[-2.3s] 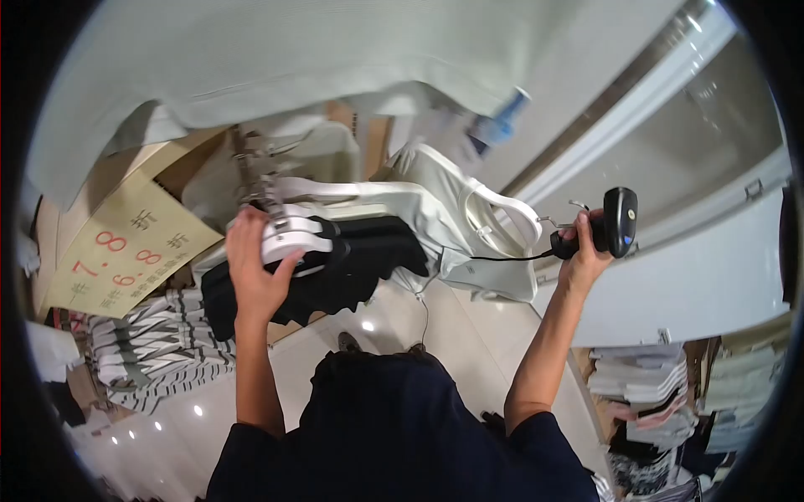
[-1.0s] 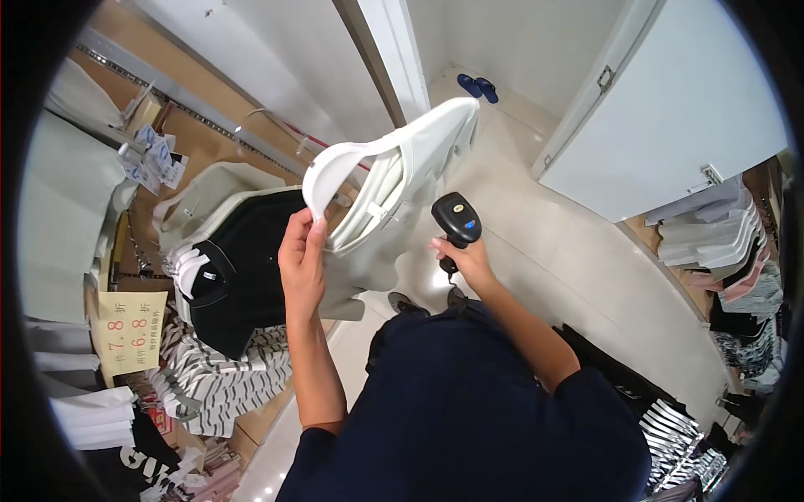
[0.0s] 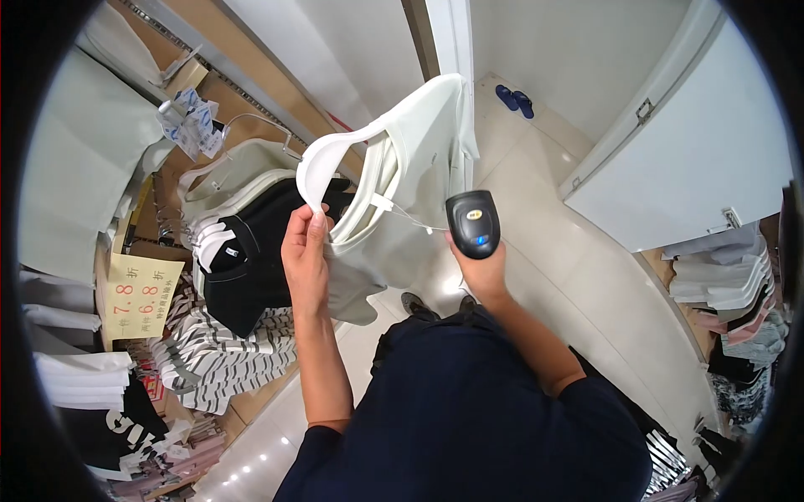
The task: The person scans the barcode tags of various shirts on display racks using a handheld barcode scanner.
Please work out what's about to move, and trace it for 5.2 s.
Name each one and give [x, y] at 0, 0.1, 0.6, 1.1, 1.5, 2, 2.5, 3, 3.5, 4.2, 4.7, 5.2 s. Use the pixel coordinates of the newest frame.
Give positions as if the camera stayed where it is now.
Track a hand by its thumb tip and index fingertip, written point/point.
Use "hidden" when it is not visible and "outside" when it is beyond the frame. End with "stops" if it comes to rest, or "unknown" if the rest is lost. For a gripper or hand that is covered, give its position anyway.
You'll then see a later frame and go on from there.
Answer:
black handheld barcode scanner: [472, 225] [459, 247] [456, 259] [442, 279] [434, 274] [472, 220] [411, 187] [340, 114] hidden hidden [204, 173] [213, 166]
pale green T-shirt on hanger: [400, 207] [399, 205] [404, 197] [401, 215] [387, 227] [359, 247] [374, 257] [348, 175] [251, 167] [264, 164] [227, 177] hidden
bunch of black polo shirts on hangers: [251, 266] [251, 266] [251, 266] [251, 266] [251, 266] [251, 266] [251, 266] [251, 266] [189, 276] [210, 263] [231, 267] [244, 262]
left hand: [318, 215]/[326, 208] [318, 211]/[326, 204] [302, 213]/[310, 204] [306, 232]/[315, 222] [309, 240]/[314, 230] [338, 251]/[334, 246] [358, 251]/[355, 240] [267, 267]/[266, 260] [243, 286]/[242, 281] [228, 288]/[223, 287] [235, 291]/[232, 290] [237, 291]/[235, 289]
right hand: [447, 240]/[455, 232] [448, 265]/[455, 245] [450, 286]/[451, 274] [443, 298]/[441, 282] [434, 294]/[433, 283] [452, 245]/[459, 245] [400, 223]/[407, 210] [336, 142]/[346, 119] [232, 128]/[229, 117] [240, 130]/[237, 107] [202, 194]/[207, 186] [216, 182]/[219, 176]

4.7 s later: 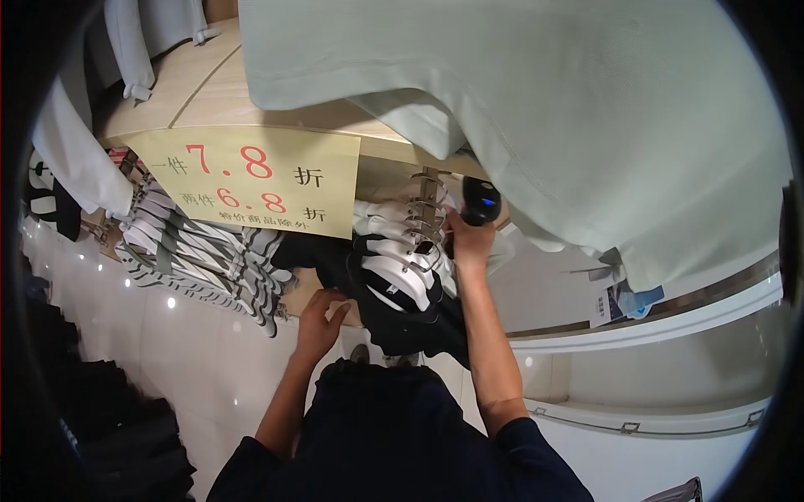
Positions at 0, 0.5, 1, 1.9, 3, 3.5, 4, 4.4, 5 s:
black handheld barcode scanner: [479, 202] [482, 202] [547, 268] [628, 370] [545, 443] [542, 434] [586, 435] [559, 415] [557, 264]
pale green T-shirt on hanger: hidden hidden hidden [584, 365] [595, 413] [595, 405] [543, 418] [518, 412] [520, 296]
left hand: [346, 307]/[342, 299] [343, 303]/[341, 297] [340, 311]/[338, 304] [562, 367]/[575, 352] [598, 389]/[605, 376] [592, 388]/[598, 374] [562, 427]/[574, 420] [529, 409]/[543, 402] [321, 369]/[317, 363]
right hand: [449, 207]/[459, 208] [466, 218]/[470, 213] [446, 177]/[454, 169] [613, 377]/[627, 373] [534, 453]/[538, 446] [533, 445]/[539, 437] [569, 447]/[577, 442] [540, 431]/[547, 422] [536, 281]/[552, 273]

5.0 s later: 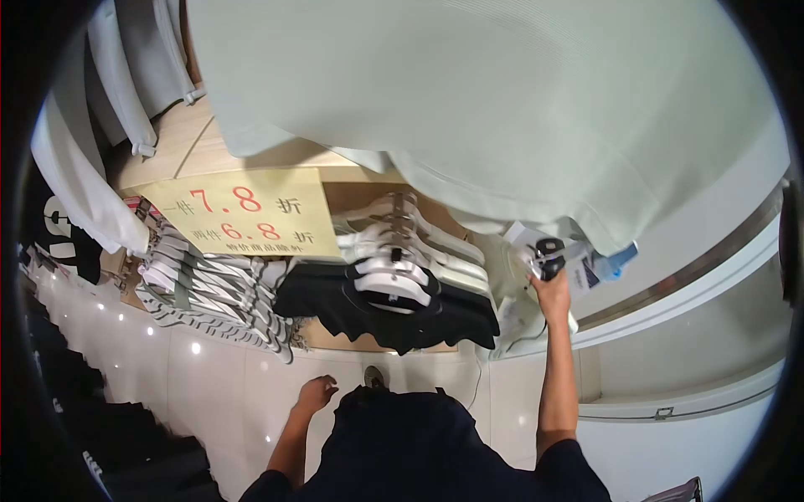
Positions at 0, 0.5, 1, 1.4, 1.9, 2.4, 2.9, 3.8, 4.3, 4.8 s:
black handheld barcode scanner: [549, 257] [529, 233] [506, 209] [401, 414] [316, 453] [207, 448] [177, 403] [138, 317] [149, 347] [161, 382]
left hand: [338, 390]/[334, 384] [322, 390]/[318, 386] [312, 437]/[311, 436] [375, 494]/[378, 497] outside outside [250, 479]/[260, 488] [92, 298]/[94, 301] [118, 301]/[118, 290] [137, 299]/[137, 283]
right hand: [531, 278]/[546, 267] [439, 181]/[452, 175] [491, 230]/[499, 228] [416, 435]/[416, 421] [334, 465]/[336, 462] [218, 462]/[219, 458] [183, 416]/[187, 411] [134, 330]/[146, 329] [138, 354]/[152, 356] [149, 384]/[162, 387]

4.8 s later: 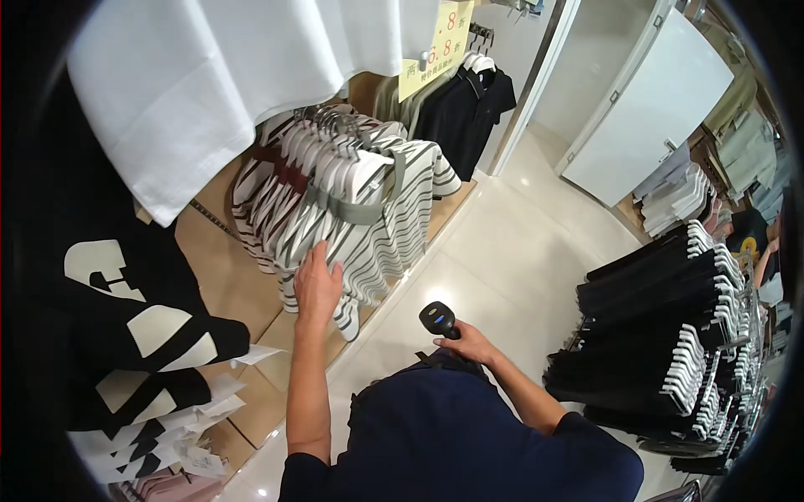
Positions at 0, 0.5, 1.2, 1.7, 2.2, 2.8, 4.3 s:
black handheld barcode scanner: [438, 320] [504, 275] [521, 274] [468, 275] [475, 263] [531, 225] [453, 291]
striped polo with green collar on hanger: [383, 226] [387, 211] [391, 207] [358, 191] [296, 193] [400, 257] [389, 264]
left hand: [337, 263]/[324, 243] [367, 220]/[354, 212] [287, 297]/[237, 246] [184, 323]/[130, 260] [169, 321]/[131, 270] [392, 302]/[372, 285] [403, 284]/[407, 281]
right hand: [435, 343]/[440, 333] [507, 296]/[509, 293] [516, 270]/[509, 274] [462, 276]/[451, 282] [469, 279]/[464, 278] [528, 245]/[512, 230] [454, 322]/[448, 309]

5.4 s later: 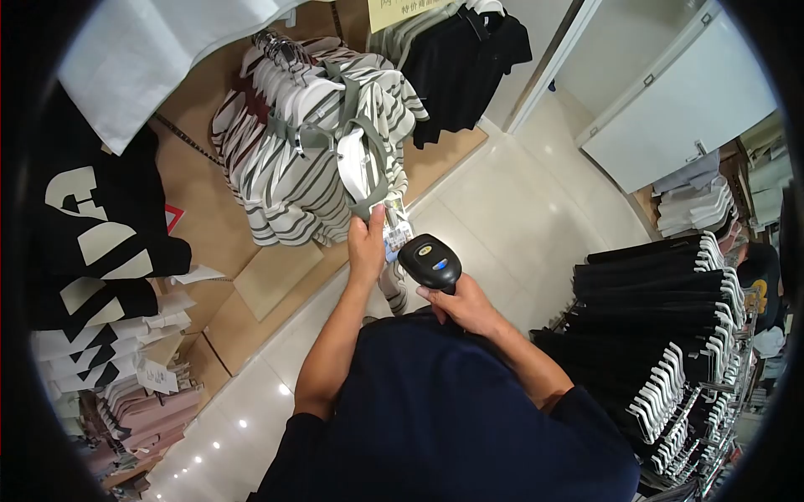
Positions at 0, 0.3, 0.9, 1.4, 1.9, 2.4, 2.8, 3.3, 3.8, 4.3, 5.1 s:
black handheld barcode scanner: [430, 264] [472, 234] [469, 213] [476, 196] [467, 187] [433, 192] [425, 186] [409, 74] [358, 81] [349, 63] [384, 32]
striped polo with green collar on hanger: [377, 201] [381, 224] [382, 239] [371, 183] [347, 154] [342, 142] [344, 146] [349, 162] [341, 165] [332, 160] [359, 157]
striped polo with green collar on hanger: [327, 163] [327, 163] [327, 163] [327, 163] [327, 163] [327, 163] [327, 163] [327, 163] hidden hidden [354, 70]
left hand: [379, 207]/[380, 206] [368, 238]/[354, 229] [366, 241]/[339, 229] [321, 175]/[302, 198] [306, 128]/[288, 151] [297, 126]/[277, 146] [297, 129]/[280, 139] [295, 135]/[283, 143] [291, 136]/[276, 142] [289, 119]/[273, 129] [304, 119]/[285, 137]
right hand: [420, 291]/[425, 290] [453, 260]/[461, 263] [458, 238]/[466, 240] [468, 218]/[472, 220] [455, 206]/[459, 208] [420, 208]/[425, 211] [411, 205]/[416, 207] [410, 90]/[415, 81] [365, 104]/[366, 91] [354, 81]/[359, 65] [378, 56]/[386, 35]

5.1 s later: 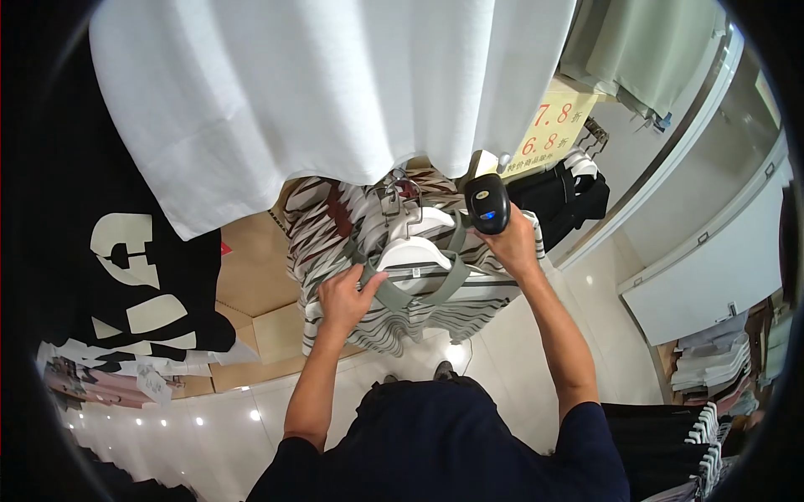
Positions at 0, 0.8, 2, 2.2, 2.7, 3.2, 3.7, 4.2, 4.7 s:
black handheld barcode scanner: [487, 205] [590, 319] [573, 396] [555, 413] [536, 402] [513, 397] [512, 428] [322, 458] [367, 478]
striped polo with green collar on hanger: [446, 236] [529, 324] [523, 397] [507, 406] [457, 393] [407, 423] [368, 465] [357, 447] [334, 453]
left hand: [384, 274]/[360, 281] [370, 274]/[350, 277] [472, 438]/[464, 423] [454, 456]/[439, 443] outside [321, 500]/[315, 488] [332, 467]/[327, 452] [332, 472]/[332, 464] [327, 469]/[326, 454]
right hand: [474, 229]/[489, 209] [569, 333]/[583, 326] [562, 405]/[561, 403] [547, 422]/[545, 420] [536, 396]/[523, 399] [499, 405]/[498, 398] [478, 432]/[491, 426] [312, 480]/[322, 456] [352, 497]/[359, 481]

